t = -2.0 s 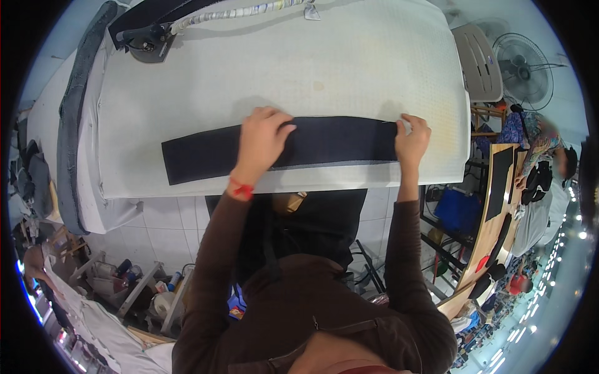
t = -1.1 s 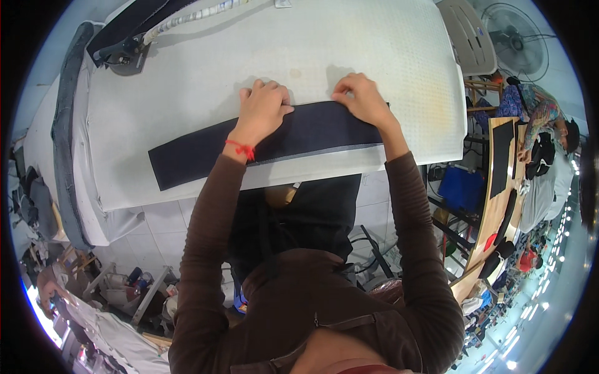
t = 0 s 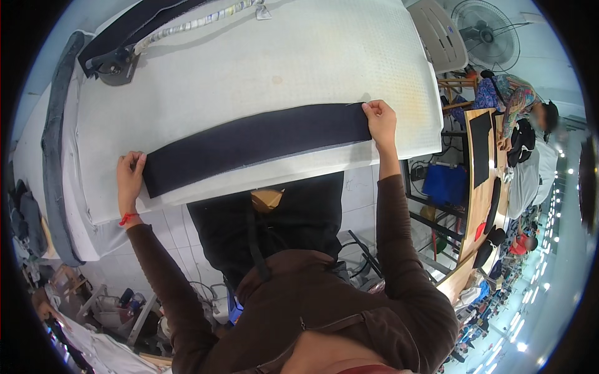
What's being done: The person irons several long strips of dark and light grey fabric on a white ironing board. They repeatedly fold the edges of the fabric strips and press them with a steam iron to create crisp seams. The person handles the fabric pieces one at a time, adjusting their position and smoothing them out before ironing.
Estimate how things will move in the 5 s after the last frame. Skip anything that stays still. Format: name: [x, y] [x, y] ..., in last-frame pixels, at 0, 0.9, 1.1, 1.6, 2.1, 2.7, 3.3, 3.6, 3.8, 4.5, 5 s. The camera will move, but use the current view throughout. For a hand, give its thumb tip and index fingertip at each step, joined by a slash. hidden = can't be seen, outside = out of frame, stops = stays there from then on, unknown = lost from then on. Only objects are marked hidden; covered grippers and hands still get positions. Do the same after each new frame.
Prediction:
dark navy fabric strip: [262, 137] [253, 138] [253, 138] [251, 140] [250, 141] [262, 142] [257, 139] [254, 140] [257, 138] stops
left hand: [143, 155]/[140, 159] [181, 193]/[185, 190] [172, 188]/[176, 188] [167, 187]/[170, 189] [154, 190]/[152, 194] [142, 161]/[139, 161] [141, 157]/[139, 159] [143, 155]/[140, 156] [143, 155]/[138, 157] [254, 146]/[242, 119] [250, 145]/[245, 128]
right hand: [366, 105]/[368, 107] [364, 133]/[370, 135] [363, 132]/[371, 136] [367, 133]/[370, 137] [368, 130]/[375, 132] [366, 106]/[368, 103] [361, 102]/[363, 101] [362, 102]/[365, 102] [364, 104]/[369, 106] [361, 105]/[369, 106] [365, 106]/[368, 107]

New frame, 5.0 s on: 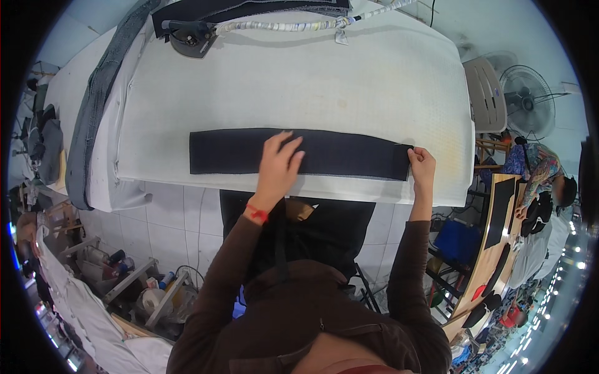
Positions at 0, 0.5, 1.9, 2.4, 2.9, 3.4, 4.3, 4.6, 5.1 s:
dark navy fabric strip: [307, 152] [285, 147] [309, 155] [296, 155] [261, 156] [266, 153] [264, 157] [311, 155] [377, 94]
left hand: [303, 155]/[303, 138] [271, 172]/[284, 170] [144, 139]/[157, 140] [160, 148]/[159, 145] [160, 150]/[160, 148] [158, 154]/[158, 146] [159, 151]/[157, 151] [239, 149]/[243, 128] [309, 163]/[329, 134]
right hand: [408, 149]/[410, 150] [282, 187]/[292, 186] [550, 164]/[555, 162] [493, 140]/[489, 133] [329, 116]/[327, 113] [148, 138]/[149, 134] [376, 149]/[384, 144] [234, 187]/[246, 132] outside

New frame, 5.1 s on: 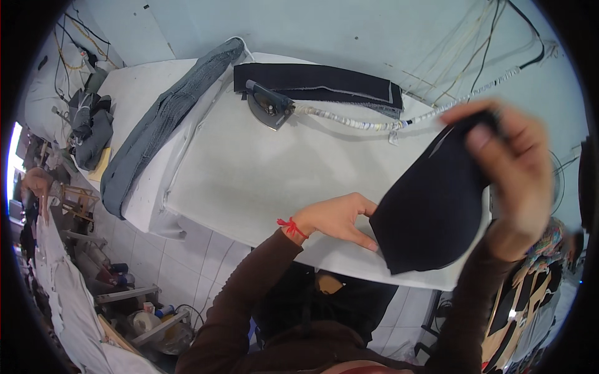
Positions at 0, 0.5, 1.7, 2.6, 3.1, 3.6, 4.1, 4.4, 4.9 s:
dark navy fabric strip: [432, 206] [372, 71] [314, 75] stops
steam iron: [270, 106] [270, 106] [277, 103] [468, 220] [472, 218] stops
grey fabric strip: hidden hidden hidden hidden hidden [164, 94] [173, 88] stops
left hand: [371, 249]/[389, 229] [261, 104]/[260, 98] [259, 196]/[244, 180] [238, 189]/[227, 175] [292, 197]/[285, 179] [158, 93]/[158, 90] [175, 89]/[173, 89] [172, 87]/[172, 88] [169, 87]/[168, 86]
right hand: [469, 138]/[447, 126] [498, 35]/[495, 31] [280, 99]/[283, 88] [477, 219]/[482, 211] [360, 208]/[369, 184] [267, 217]/[268, 193] [271, 220]/[273, 198] stops

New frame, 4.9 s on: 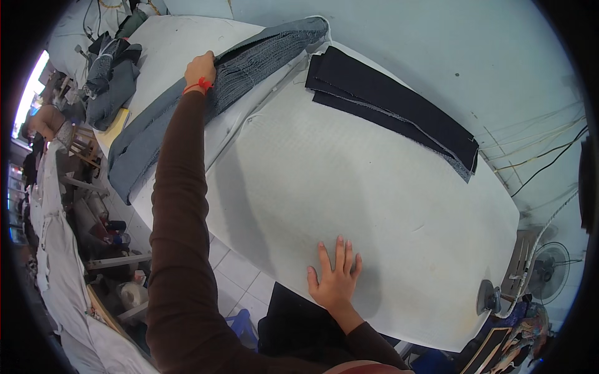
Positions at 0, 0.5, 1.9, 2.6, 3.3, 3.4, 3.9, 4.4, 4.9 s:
grey fabric strip: [213, 61] [205, 55] [366, 303] [411, 340] [368, 292] [365, 291] [352, 278] [363, 291] [337, 265]
left hand: [209, 60]/[207, 59] [205, 57]/[206, 54] [309, 291]/[297, 269] [225, 277]/[218, 273] [334, 262]/[339, 240] [338, 265]/[343, 244] [352, 269]/[353, 245] [370, 281]/[378, 263] [332, 295]/[328, 287]
right hand: [311, 269]/[320, 246] [310, 269]/[318, 246] [459, 327]/[474, 314] [491, 334]/[504, 331] [432, 324]/[440, 319] [432, 325]/[438, 320] [450, 307]/[449, 309] [458, 314]/[458, 314] [443, 309]/[441, 309]

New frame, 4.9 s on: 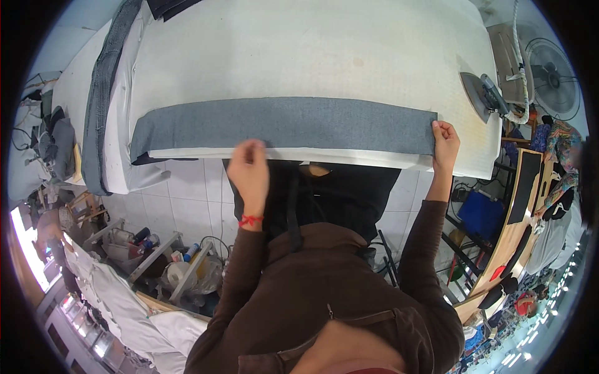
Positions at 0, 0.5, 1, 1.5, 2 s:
grey fabric strip: [281, 122] [279, 121] [273, 123] [308, 119] [316, 123]
left hand: [262, 143]/[258, 138] [298, 145]/[288, 151] [336, 122]/[332, 113] [407, 108]/[404, 105] [405, 115]/[411, 114]
right hand: [434, 121]/[434, 122] [433, 120]/[434, 120] [437, 126]/[439, 122] [428, 114]/[427, 109] [428, 115]/[428, 112]

